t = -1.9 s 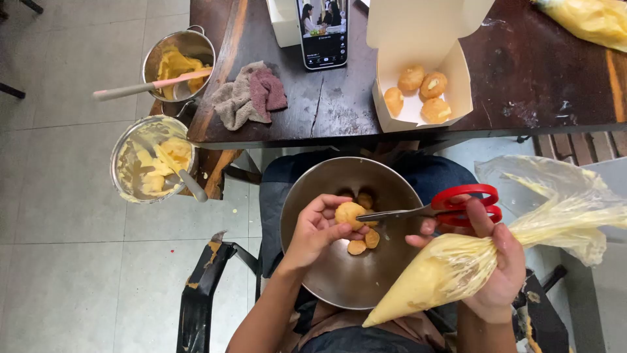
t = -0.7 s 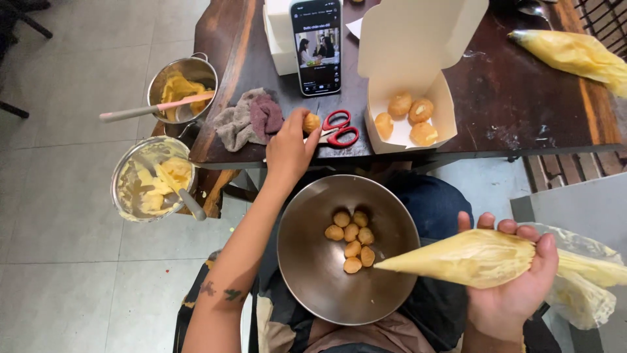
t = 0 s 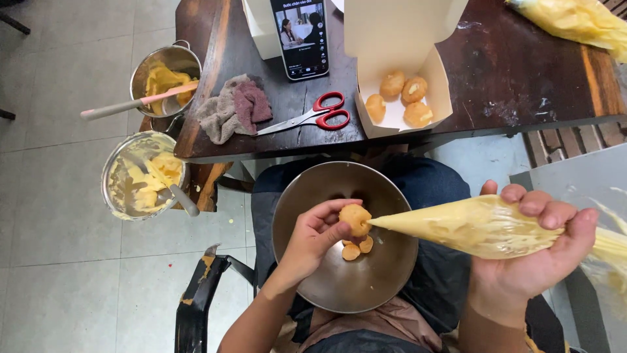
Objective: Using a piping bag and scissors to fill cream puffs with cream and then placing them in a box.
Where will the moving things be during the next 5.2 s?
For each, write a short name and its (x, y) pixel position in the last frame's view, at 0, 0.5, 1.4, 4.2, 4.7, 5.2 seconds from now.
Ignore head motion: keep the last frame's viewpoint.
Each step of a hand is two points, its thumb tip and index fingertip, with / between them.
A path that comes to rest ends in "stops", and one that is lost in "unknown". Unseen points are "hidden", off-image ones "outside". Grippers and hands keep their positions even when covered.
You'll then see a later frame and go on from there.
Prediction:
piping bag of pale yellow cream: (495, 227) (481, 252) (478, 261) hidden hidden (529, 252)
golden cream puff: (355, 220) (367, 228) (370, 233) hidden (163, 199) (366, 104)
left hand: (350, 227)/(359, 203) (365, 240)/(368, 213) (368, 246)/(372, 217) (167, 232)/(160, 220) (167, 211)/(154, 188) (368, 123)/(366, 87)
right hand: (595, 213)/(547, 227) (613, 272)/(532, 280) (626, 282)/(532, 299) unknown

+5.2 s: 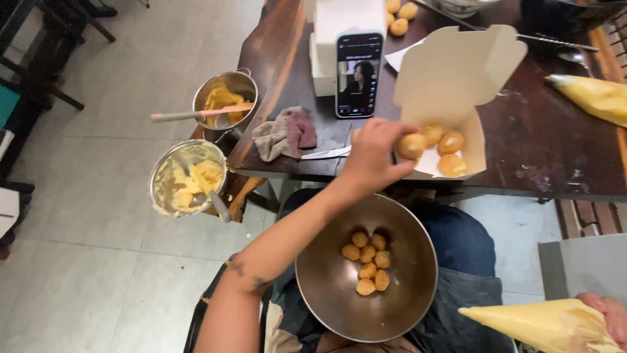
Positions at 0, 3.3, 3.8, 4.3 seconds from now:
piping bag of pale yellow cream: (554, 326) hidden hidden (415, 222)
golden cream puff: (411, 146) hidden hidden (428, 147)
golden cream puff: (451, 143) (193, 209) (196, 216) (284, 225)
left hand: (410, 164)/(414, 132) (204, 211)/(188, 200) (207, 217)/(194, 211) (278, 234)/(291, 211)

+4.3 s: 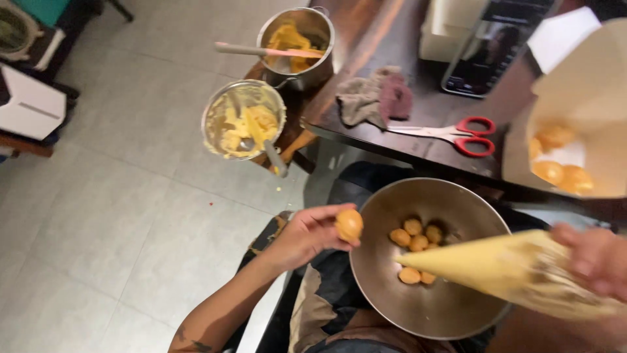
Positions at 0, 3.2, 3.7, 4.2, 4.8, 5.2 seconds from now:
piping bag of pale yellow cream: (519, 270) hidden hidden outside outside (623, 349)
golden cream puff: (349, 225) (222, 168) (218, 174) (575, 148) (586, 147) (586, 147)
left hand: (336, 230)/(352, 205) (230, 174)/(217, 161) (231, 174)/(206, 169) (565, 168)/(591, 119) outside outside

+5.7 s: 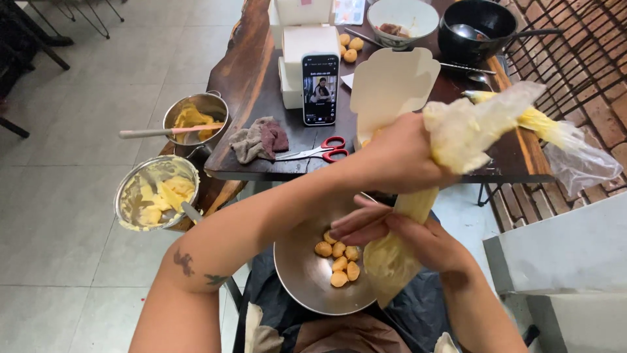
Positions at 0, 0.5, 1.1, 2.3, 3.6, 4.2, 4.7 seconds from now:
piping bag of pale yellow cream: (407, 230) (430, 256) (424, 251) (412, 229) (458, 228) (470, 234) (468, 234)
left hand: (462, 170)/(483, 134) (445, 202)/(459, 189) (434, 197)/(448, 192) (478, 235)/(469, 202) (310, 191)/(311, 181) (333, 258)/(331, 257) (310, 153)/(312, 158)
right hand: (389, 217)/(351, 214) (433, 276)/(427, 236) (423, 246)/(415, 248) (423, 255)/(453, 202) (484, 215)/(474, 214) (501, 221)/(489, 218) (496, 221)/(484, 217)

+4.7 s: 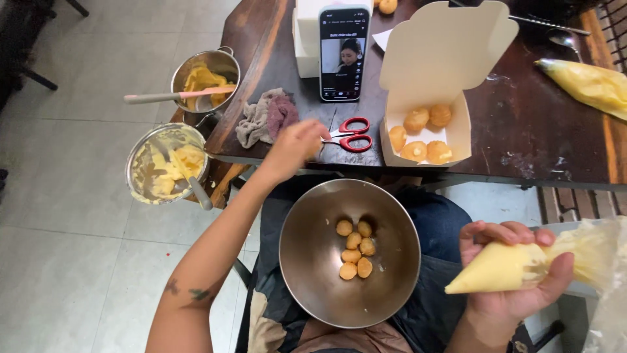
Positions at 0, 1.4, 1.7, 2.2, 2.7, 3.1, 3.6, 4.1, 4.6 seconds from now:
red-handled scissors: (333, 136) (405, 229) (457, 228) (438, 255) (423, 242) (414, 245) (420, 231) (417, 237) (412, 234)
piping bag of pale yellow cream: (519, 267) (446, 283) (517, 307) (523, 328) (506, 312) (500, 312) (502, 297) (497, 298) (496, 290)
golden cream puff: hidden hidden (339, 204) (345, 204) (350, 213) (344, 216) (347, 211) (350, 213) (350, 224)
left hand: (321, 136)/(324, 141) (383, 228)/(386, 215) (343, 226)/(355, 167) (350, 224)/(353, 188) (356, 236)/(360, 198) (345, 211)/(359, 210) (355, 237)/(343, 203) (349, 228)/(358, 201) (342, 239)/(353, 219)
right hand: (567, 257)/(549, 247) (494, 269)/(467, 250) (592, 308)/(556, 281) (593, 347)/(556, 316) (571, 312)/(531, 289) (557, 311)/(522, 288) (557, 284)/(524, 263) (554, 290)/(517, 273) (538, 263)/(508, 243)

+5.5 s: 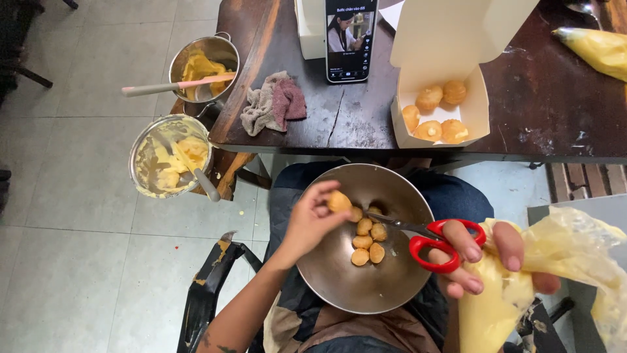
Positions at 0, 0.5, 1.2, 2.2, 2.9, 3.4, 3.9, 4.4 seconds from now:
red-handled scissors: (416, 230) (369, 224) (364, 281) (389, 286) (389, 286) (379, 277) (421, 191) (452, 142)
piping bag of pale yellow cream: (495, 289) (442, 274) (477, 229) (490, 248) (487, 251) (530, 250) (563, 260) (550, 268)
golden cream puff: (339, 203) (357, 192) (375, 242) (397, 249) (398, 250) (389, 241) (423, 149) (443, 112)
left hand: (347, 216)/(339, 186) (368, 207)/(358, 179) (381, 266)/(380, 223) (401, 274)/(406, 231) (402, 275)/(407, 233) (393, 266)/(396, 224) (431, 169)/(419, 131) (446, 123)/(441, 86)
right hand: (548, 285)/(516, 264) (471, 252)/(443, 236) (535, 237)/(548, 202) (553, 242)/(520, 243) (542, 248)/(517, 248) outside/(595, 227) outside/(623, 240) outside/(600, 245)

